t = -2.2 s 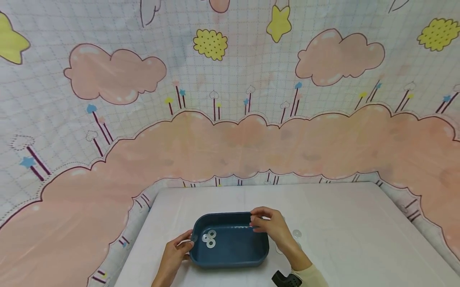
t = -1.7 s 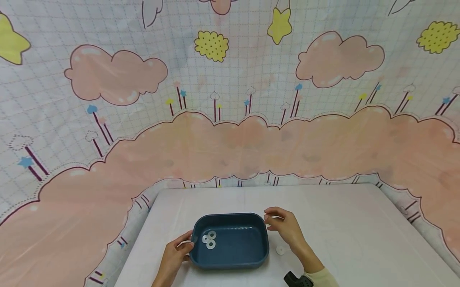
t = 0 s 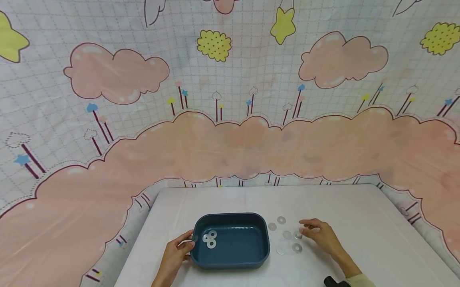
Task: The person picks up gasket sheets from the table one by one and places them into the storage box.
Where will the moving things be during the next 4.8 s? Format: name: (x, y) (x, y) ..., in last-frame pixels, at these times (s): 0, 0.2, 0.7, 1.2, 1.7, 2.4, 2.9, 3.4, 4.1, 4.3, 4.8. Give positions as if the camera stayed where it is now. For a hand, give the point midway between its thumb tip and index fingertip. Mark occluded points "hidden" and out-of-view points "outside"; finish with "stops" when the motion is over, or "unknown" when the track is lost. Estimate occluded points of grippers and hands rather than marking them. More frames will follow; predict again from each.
silver metal washer: (298, 234) (298, 234) (297, 236) (298, 235) (298, 235) (299, 235) (300, 233) (296, 228) (287, 223) (282, 221) (269, 221)
right hand: (295, 225) (294, 227) (292, 235) (293, 235) (293, 235) (295, 234) (295, 228) (292, 224) (282, 219) (278, 217) (266, 216)

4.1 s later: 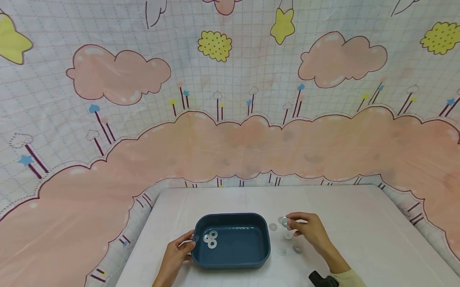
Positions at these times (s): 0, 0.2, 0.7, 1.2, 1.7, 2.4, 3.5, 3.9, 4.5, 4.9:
silver metal washer: (286, 222) (282, 220) (269, 220) (255, 221) (241, 218) (227, 223) (225, 229) (219, 231) stops
right hand: (282, 218) (278, 217) (266, 215) (252, 217) (238, 216) (225, 220) (224, 224) (225, 221) (234, 218) (243, 216)

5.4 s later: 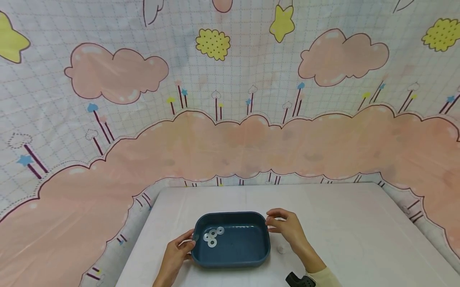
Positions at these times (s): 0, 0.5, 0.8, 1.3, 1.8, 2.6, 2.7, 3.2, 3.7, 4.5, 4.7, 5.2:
silver metal washer: (297, 247) (297, 247) (297, 247) (297, 247) (297, 247) (296, 247) (296, 247) (297, 248) (299, 247) (294, 240) (290, 236) (282, 229)
right hand: (262, 217) (274, 220) (279, 222) (288, 227) (292, 235) (291, 244) (291, 244) (292, 247) (293, 245) (288, 236) (285, 233) (277, 225)

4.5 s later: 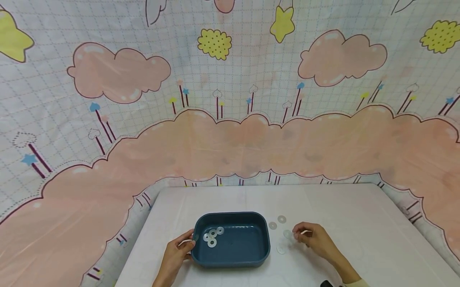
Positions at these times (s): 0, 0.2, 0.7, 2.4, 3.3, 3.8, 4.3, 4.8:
silver metal washer: (294, 238) (290, 234) (283, 227) (239, 227) (224, 231) (223, 237) (224, 241) (229, 242)
right hand: (288, 234) (285, 231) (277, 224) (236, 224) (222, 229) (221, 235) (221, 238) (225, 230)

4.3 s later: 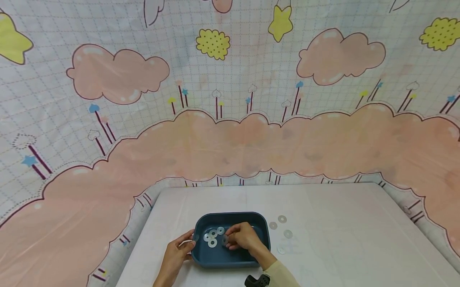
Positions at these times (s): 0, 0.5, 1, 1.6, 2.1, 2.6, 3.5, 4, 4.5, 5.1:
right hand: (222, 237) (226, 230) (234, 225) (258, 220) (271, 219) (281, 221) (285, 214) (279, 214) stops

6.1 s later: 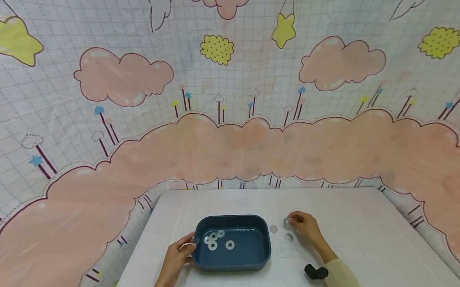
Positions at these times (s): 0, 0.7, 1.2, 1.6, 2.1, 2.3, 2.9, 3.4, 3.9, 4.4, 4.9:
silver metal washer: (287, 222) (287, 219) (283, 219) (276, 218) (264, 221) (257, 222) (243, 229) (233, 234) (226, 241) (223, 246) (224, 250)
right hand: (284, 220) (284, 217) (279, 217) (272, 216) (261, 217) (254, 219) (240, 225) (230, 231) (223, 237) (219, 242) (220, 244)

